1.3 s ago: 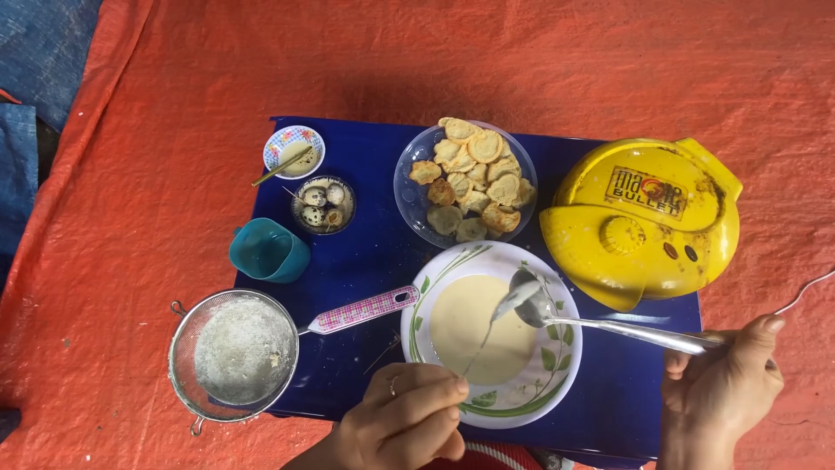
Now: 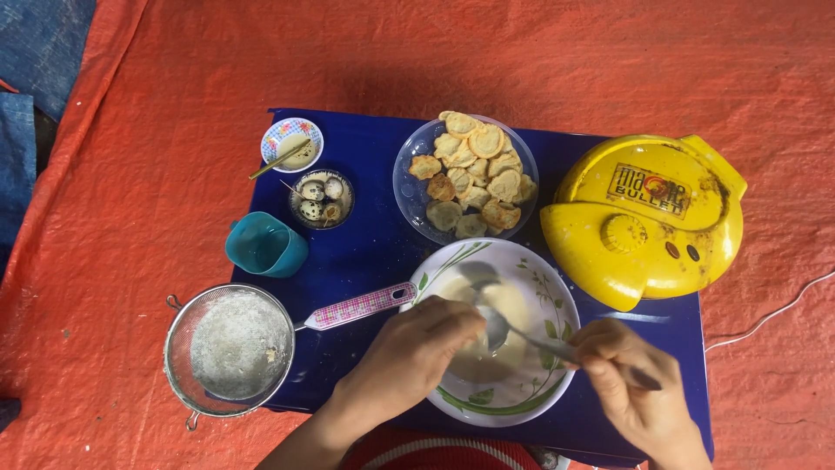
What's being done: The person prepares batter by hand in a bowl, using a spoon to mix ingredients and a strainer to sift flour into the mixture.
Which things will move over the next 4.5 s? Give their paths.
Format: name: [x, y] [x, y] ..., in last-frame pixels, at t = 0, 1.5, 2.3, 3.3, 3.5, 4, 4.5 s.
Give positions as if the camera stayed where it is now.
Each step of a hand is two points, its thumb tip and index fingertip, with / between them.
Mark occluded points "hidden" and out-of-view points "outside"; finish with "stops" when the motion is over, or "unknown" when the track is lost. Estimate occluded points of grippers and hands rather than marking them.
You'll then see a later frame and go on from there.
small metal spoon: [476, 290] [445, 318] [444, 276] [464, 283] [425, 295] [438, 310] [463, 276]
metal ladle: [555, 350] [536, 319] [577, 338] [549, 359] [556, 321] [578, 332] [565, 349]
left hand: [451, 335]/[477, 332] [443, 353]/[451, 345] [437, 304]/[437, 305] [464, 318]/[473, 307] [422, 316]/[415, 325] [432, 320]/[422, 325] [449, 303]/[462, 296]
right hand: [592, 362]/[580, 367] [567, 344]/[556, 337] [612, 351]/[602, 356] [582, 372]/[569, 369] [586, 347]/[573, 341] [608, 358]/[596, 351] [598, 368]/[585, 366]

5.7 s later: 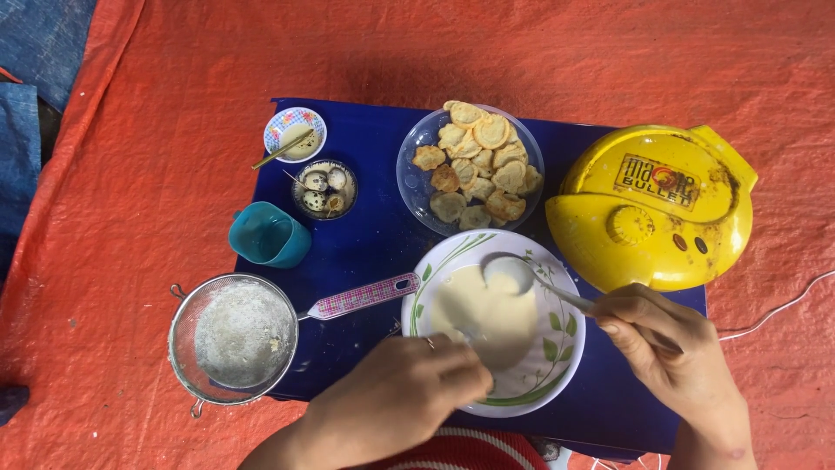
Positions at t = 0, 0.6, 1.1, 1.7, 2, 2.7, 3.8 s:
small metal spoon: [465, 332] [443, 277] [447, 316] [435, 298] [465, 337] [472, 330] [451, 340]
metal ladle: [574, 302] [588, 333] [594, 334] [577, 331] [567, 327] [579, 340] [531, 306]
left hand: [464, 389]/[475, 393] [437, 315]/[432, 325] [433, 329]/[433, 328] [433, 331]/[432, 334] [454, 348]/[452, 349] [463, 351]/[456, 349] [426, 364]/[431, 345]
right hand: [604, 329]/[598, 319] [620, 354]/[607, 352] [631, 355]/[616, 356] [604, 362]/[586, 349] [598, 358]/[580, 344] [632, 348]/[611, 357] [514, 213]/[507, 158]

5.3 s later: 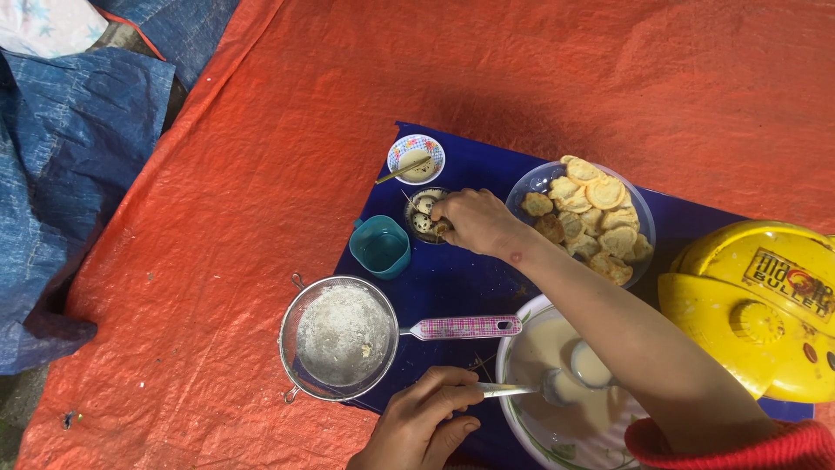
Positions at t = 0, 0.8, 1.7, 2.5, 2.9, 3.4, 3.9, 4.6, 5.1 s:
small metal spoon: [511, 389] [511, 391] [516, 383] [502, 380] [572, 405] [542, 392] [471, 375] [287, 333] [290, 350]
mesh strainer with pink handle: [341, 337] [341, 337] [333, 334] [562, 316] [696, 342] [709, 346] [684, 349] [664, 335] [660, 336]
left hand: [476, 420]/[482, 396] [474, 422]/[479, 397] [258, 363]/[260, 345] [489, 395]/[484, 355] [554, 426]/[568, 417] [508, 436]/[531, 443] [394, 357]/[418, 359] [216, 352]/[243, 350] [219, 354]/[249, 354]
right hand: [446, 236]/[435, 220] [445, 235]/[436, 217] [451, 345]/[440, 315] [711, 404]/[694, 346] [809, 463]/[799, 402] [805, 468]/[806, 413] [779, 469]/[782, 419] [767, 422]/[757, 407] [741, 393]/[749, 427]

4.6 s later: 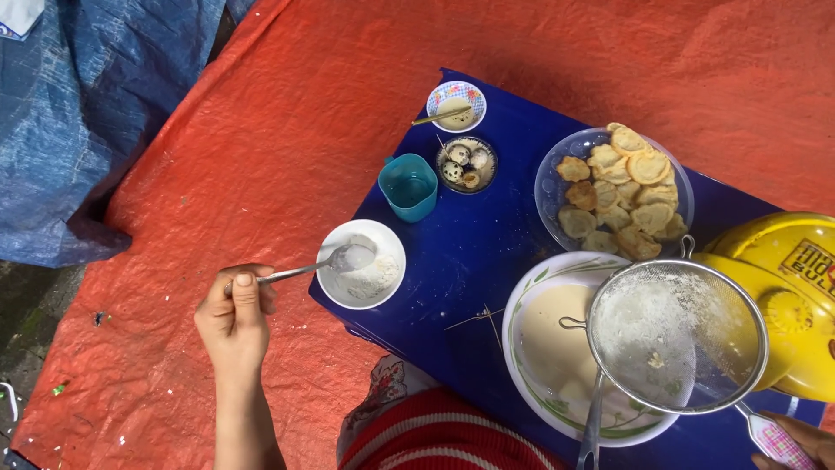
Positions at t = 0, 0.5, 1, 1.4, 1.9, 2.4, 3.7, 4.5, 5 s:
small metal spoon: [309, 268] [310, 285] [311, 276] [488, 267] [579, 288] [587, 286] [584, 291] [581, 316] [584, 282]
mesh strainer with pink handle: [677, 337] [673, 338] [672, 339] [638, 313] [643, 319] [646, 319] [642, 312] stops
left hand: [243, 272]/[267, 276] [245, 276]/[272, 282] [233, 268]/[262, 275] [413, 239]/[430, 251] [551, 297]/[566, 297] [557, 302]/[574, 297] [558, 300]/[569, 298] [559, 335]/[566, 323] [556, 315]/[566, 303]
right hand: [768, 438]/[760, 423] [747, 407]/[748, 441] [760, 435]/[757, 420] [731, 432]/[732, 379] [725, 450]/[728, 394] [730, 442]/[731, 389] [732, 434]/[733, 381] stops

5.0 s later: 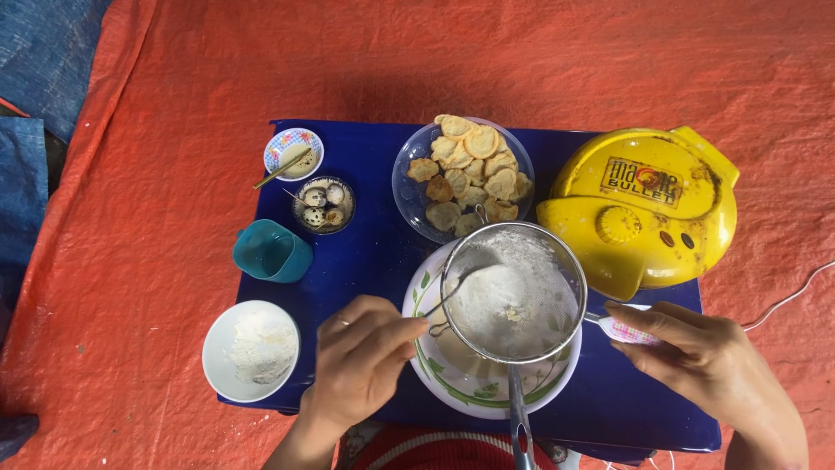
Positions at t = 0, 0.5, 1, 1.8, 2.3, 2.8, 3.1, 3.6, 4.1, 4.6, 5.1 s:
small metal spoon: [444, 299] [445, 325] [455, 315] [437, 297] [440, 316] [463, 318] [464, 324] [453, 320] [456, 331] [437, 314] [449, 338]
left hand: [416, 352]/[427, 332] [416, 375]/[427, 350] [425, 369]/[435, 348] [392, 328]/[405, 311] [402, 347]/[411, 332] [441, 373]/[447, 351] [443, 381]/[445, 357] [433, 380]/[437, 357] [427, 380]/[433, 358] [392, 343]/[405, 328] [429, 368]/[429, 359]

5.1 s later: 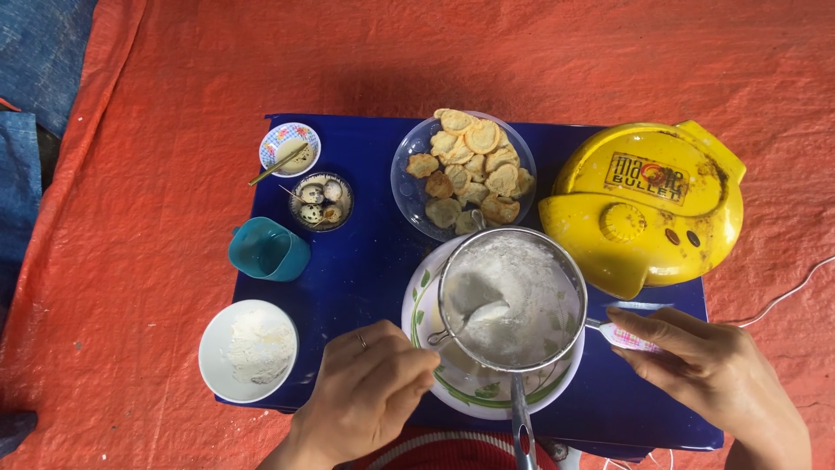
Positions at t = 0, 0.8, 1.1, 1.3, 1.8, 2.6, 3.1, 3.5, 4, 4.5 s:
small metal spoon: [450, 337] [449, 303] [450, 307] [452, 326] [473, 344] [437, 306] [475, 343] [468, 327] [444, 317] [444, 320]
mesh strainer with pink handle: [514, 300] [518, 292] [518, 299] [526, 285] [516, 300] [524, 298] [517, 294] [507, 298] [519, 298] [519, 284]
left hand: [430, 368]/[430, 358] [441, 363]/[438, 341] [440, 366]/[441, 341] [431, 368]/[433, 346] [447, 381]/[448, 358] [415, 349]/[419, 333] [460, 392]/[451, 368] [435, 358]/[444, 341] [431, 366]/[429, 349] [399, 352]/[415, 338]

